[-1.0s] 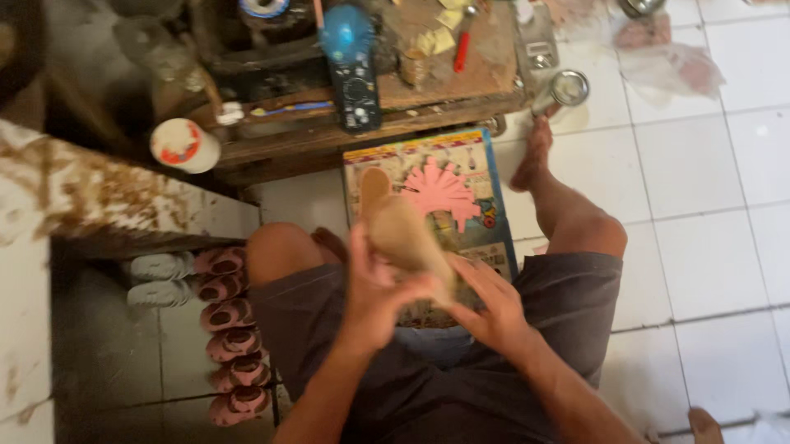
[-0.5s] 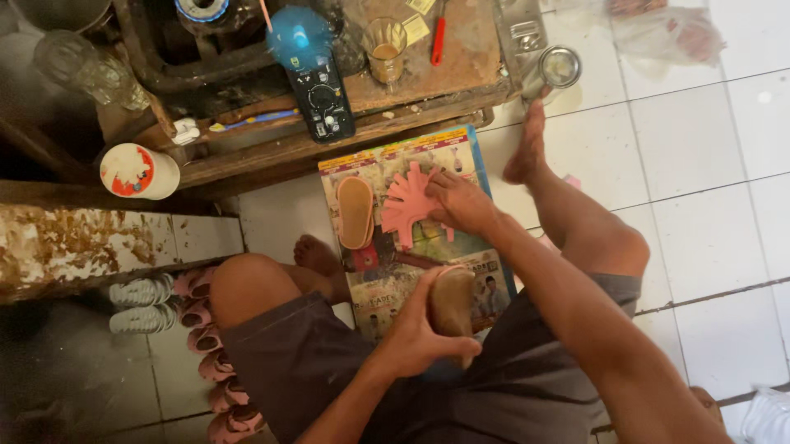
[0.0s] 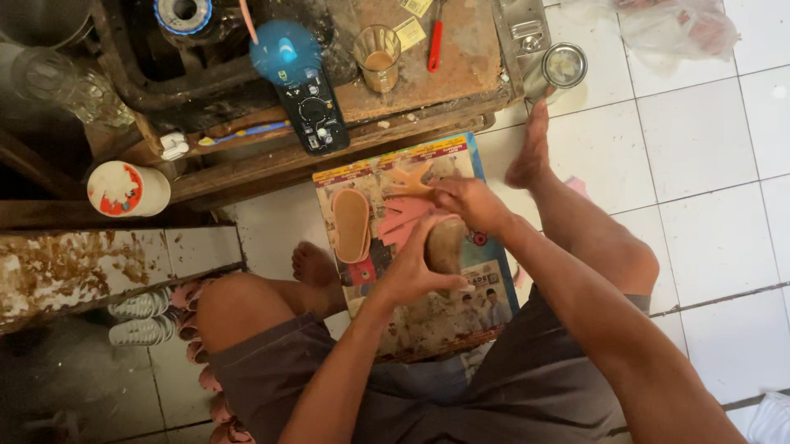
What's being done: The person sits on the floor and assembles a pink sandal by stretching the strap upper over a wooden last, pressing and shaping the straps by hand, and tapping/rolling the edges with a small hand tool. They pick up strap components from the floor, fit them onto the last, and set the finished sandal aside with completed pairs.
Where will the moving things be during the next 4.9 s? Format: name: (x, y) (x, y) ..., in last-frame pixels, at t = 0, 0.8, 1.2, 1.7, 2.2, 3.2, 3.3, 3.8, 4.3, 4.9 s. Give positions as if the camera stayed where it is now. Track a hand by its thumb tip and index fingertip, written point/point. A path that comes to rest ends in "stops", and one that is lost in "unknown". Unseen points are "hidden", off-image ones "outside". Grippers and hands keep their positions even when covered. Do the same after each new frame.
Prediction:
wooden shoe last: (446, 247) (446, 358) (457, 428) (429, 420) outside (388, 398) (387, 390) (389, 377) (365, 330) (374, 324)
pink sandal strap upper: (413, 185) (527, 308) (536, 360) (535, 356) outside (456, 275) (447, 257) (433, 215) (424, 229) (424, 229)
left hand: (466, 286)/(451, 216) (476, 418)/(414, 278) outside/(429, 333) outside/(407, 330) outside/(477, 438) (416, 430)/(378, 344) (411, 415)/(374, 337) (410, 397)/(373, 326) (386, 332)/(349, 304) (392, 331)/(349, 307)
right hand: (434, 194)/(424, 178) (466, 363)/(494, 331) (475, 407)/(504, 386) (521, 399)/(530, 370) outside/(486, 401) (473, 293)/(466, 292) (462, 273)/(457, 271) (455, 226)/(452, 218) (443, 254)/(446, 240) (418, 316)/(428, 298)

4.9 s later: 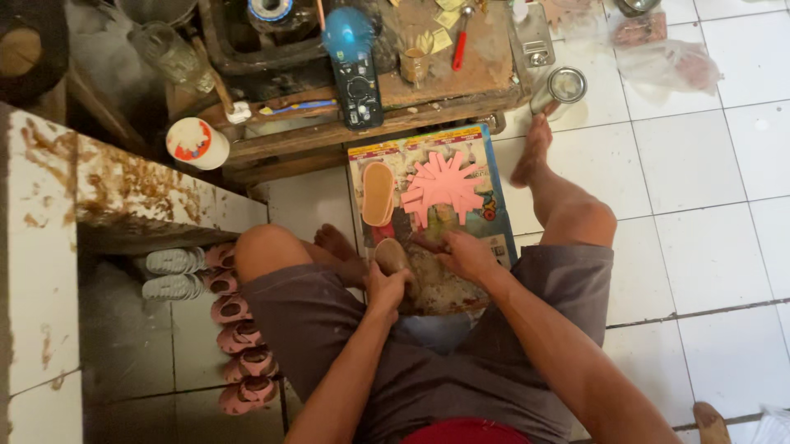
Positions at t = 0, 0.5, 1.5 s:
left hand: (410, 272)/(372, 256) (393, 252)/(364, 236) (395, 175)/(408, 184)
right hand: (435, 257)/(444, 244) (442, 252)/(447, 245) (458, 206)/(446, 211)

